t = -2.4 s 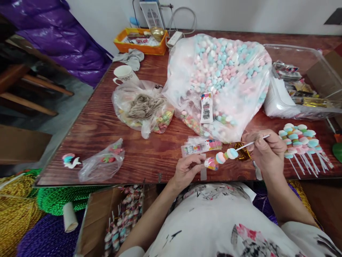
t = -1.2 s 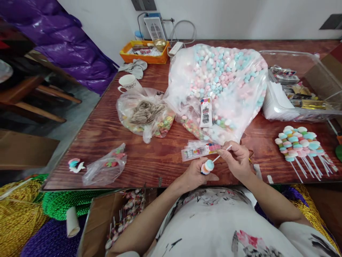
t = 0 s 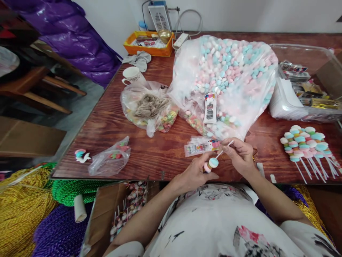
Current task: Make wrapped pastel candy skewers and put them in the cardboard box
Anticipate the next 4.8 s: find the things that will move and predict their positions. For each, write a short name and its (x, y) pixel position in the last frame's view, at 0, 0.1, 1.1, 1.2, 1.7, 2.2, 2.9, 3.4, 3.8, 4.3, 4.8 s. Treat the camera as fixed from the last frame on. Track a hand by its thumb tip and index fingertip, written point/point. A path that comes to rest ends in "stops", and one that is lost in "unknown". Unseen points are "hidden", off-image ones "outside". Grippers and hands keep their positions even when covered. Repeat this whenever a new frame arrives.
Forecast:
pastel candy skewer: (213, 163) (215, 160) (214, 149) (214, 151) (216, 153) (212, 152) (212, 157) (207, 162) (205, 163) (207, 159) (212, 154)
clear printed candy wrapper: (206, 168) (205, 168) (209, 151) (210, 152) (204, 163) (200, 160) (204, 165) (203, 166) (202, 166) (206, 162) (212, 156)
left hand: (218, 178)/(218, 153) (217, 182)/(215, 149) (210, 158)/(214, 136) (211, 157)/(217, 136) (205, 181)/(210, 161) (210, 169)/(205, 165) (214, 184)/(205, 174) (218, 182)/(208, 172) (214, 175)/(217, 153) (209, 152)/(210, 156) (210, 152)/(213, 154)
right hand: (224, 147)/(223, 147) (228, 146)/(227, 142) (229, 138)/(231, 142) (227, 142)/(228, 145) (235, 140)/(235, 141) (231, 141)/(232, 143) (230, 147)/(230, 148) (220, 153)/(220, 155) (212, 160)/(211, 163) (213, 153)/(211, 152) (216, 153)/(214, 153)

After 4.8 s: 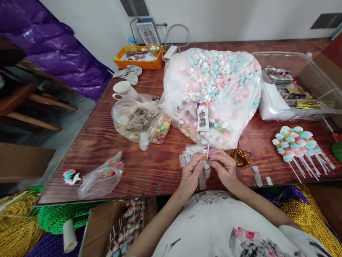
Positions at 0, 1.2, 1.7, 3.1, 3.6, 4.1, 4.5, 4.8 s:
pastel candy skewer: (206, 163) (205, 172) hidden (201, 174) (201, 178) (206, 167) (206, 167) (207, 163)
clear printed candy wrapper: (206, 166) (203, 177) hidden (200, 177) (199, 182) (204, 171) (205, 171) (206, 166)
gold twist tie: hidden hidden hidden (246, 155) (246, 154) (208, 166) (206, 163) (205, 162)
left hand: (204, 162)/(207, 163) (211, 163)/(211, 169) (207, 175)/(208, 180) (207, 168)/(205, 167) (209, 169)/(208, 168) (208, 168)/(211, 166) (208, 169)/(210, 170) (206, 167)/(208, 170)
right hand: (209, 162)/(208, 163) (218, 159)/(210, 157) (214, 173)/(215, 176) (250, 159)/(247, 160) (253, 157)/(248, 156) (212, 169)/(203, 166) (212, 170)/(202, 167) (212, 169)/(206, 157)

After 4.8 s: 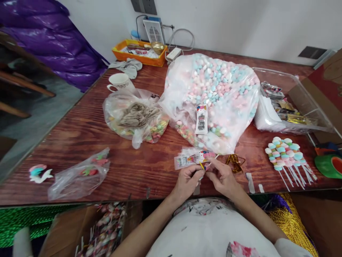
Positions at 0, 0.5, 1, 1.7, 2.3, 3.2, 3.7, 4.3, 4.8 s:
pastel candy skewer: (205, 167) (206, 171) (202, 184) (196, 199) (195, 174) (214, 140) (203, 150) (181, 178) hidden
clear printed candy wrapper: (203, 170) (205, 172) (200, 186) (192, 199) (192, 171) (216, 134) (205, 145) (181, 184) hidden
gold twist tie: (203, 166) (207, 167) (207, 176) (209, 199) hidden (209, 157) (200, 161) hidden hidden
left hand: (204, 171)/(205, 175) (206, 172)/(208, 176) (208, 183)/(206, 188) (207, 199)/(208, 200) (195, 172)/(198, 168) (208, 167)/(211, 158) (194, 164)/(200, 167) (189, 173)/(185, 166) (177, 182)/(185, 176)
right hand: (209, 173)/(205, 160) (211, 174)/(209, 168) (208, 183)/(213, 186) (213, 201)/(210, 202) (205, 185)/(207, 186) (220, 162)/(211, 162) (206, 167)/(198, 169) (187, 163)/(190, 165) (182, 184)/(186, 181)

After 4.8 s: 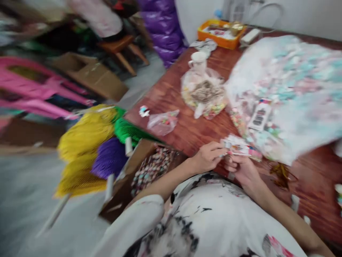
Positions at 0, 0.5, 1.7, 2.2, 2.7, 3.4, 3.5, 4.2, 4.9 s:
pastel candy skewer: hidden hidden hidden outside (338, 188) (273, 155) (272, 155) (270, 150) (266, 151)
clear printed candy wrapper: (242, 149) (242, 149) (242, 149) (245, 141) (245, 146) (242, 143) stops
right hand: (227, 159)/(230, 159) (251, 158)/(247, 161) (287, 181)/(283, 176) outside unknown

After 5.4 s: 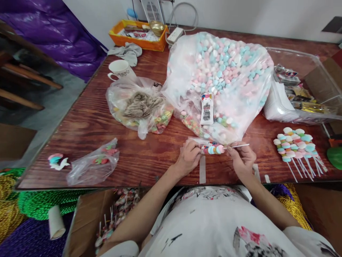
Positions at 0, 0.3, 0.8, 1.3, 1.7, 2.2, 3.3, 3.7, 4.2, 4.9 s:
pastel candy skewer: (216, 149) (218, 147) (214, 153) (207, 157) (204, 156) (206, 163) (204, 159) (199, 161) (205, 158) (206, 158)
clear printed candy wrapper: (201, 148) (200, 148) (204, 157) (203, 159) (201, 160) (201, 164) (197, 161) (197, 163) (204, 159) (205, 163)
left hand: (200, 153)/(200, 156) (202, 154)/(202, 146) (219, 165)/(214, 161) (217, 166)/(211, 160) (212, 165)/(209, 157) (215, 176)/(216, 151) (213, 171)/(204, 165) (215, 172)/(207, 167) (210, 169)/(212, 156) (207, 152)/(210, 154)
right hand: (230, 148)/(231, 148) (233, 144)/(239, 145) (221, 145)/(227, 146) (211, 149)/(218, 153) (208, 148)/(218, 151) (213, 156)/(214, 158) (213, 149)/(213, 155) (202, 157)/(200, 158) (208, 151)/(210, 157) (211, 153)/(208, 157)

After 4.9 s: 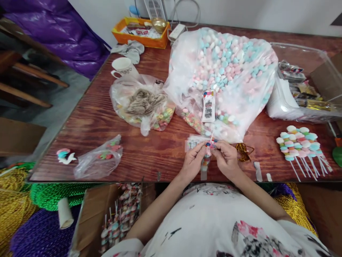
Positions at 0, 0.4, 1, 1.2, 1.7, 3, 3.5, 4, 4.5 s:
pastel candy skewer: (207, 155) (205, 165) (196, 177) (198, 175) (204, 172) (208, 156) (202, 158) (204, 174) (200, 191)
clear printed candy wrapper: (206, 160) (204, 170) (192, 181) (195, 179) (202, 174) (205, 158) (200, 160) (202, 177) (195, 189)
gold twist tie: hidden hidden hidden hidden hidden (207, 156) (205, 157) (209, 166) (213, 194)
left hand: (207, 149)/(211, 151) (209, 154)/(210, 160) (210, 170)/(206, 175) (204, 162)/(205, 165) (215, 166)/(209, 172) (206, 161)/(208, 165) (202, 158)/(203, 165) (211, 174)/(207, 180) (210, 198)/(210, 197)
right hand: (212, 150)/(209, 154) (210, 151)/(205, 153) (212, 160)/(212, 163) (216, 157)/(214, 160) (216, 160)/(218, 163) (211, 160)/(203, 158) (211, 161)/(212, 156) (215, 171)/(214, 175) (215, 193)/(214, 192)

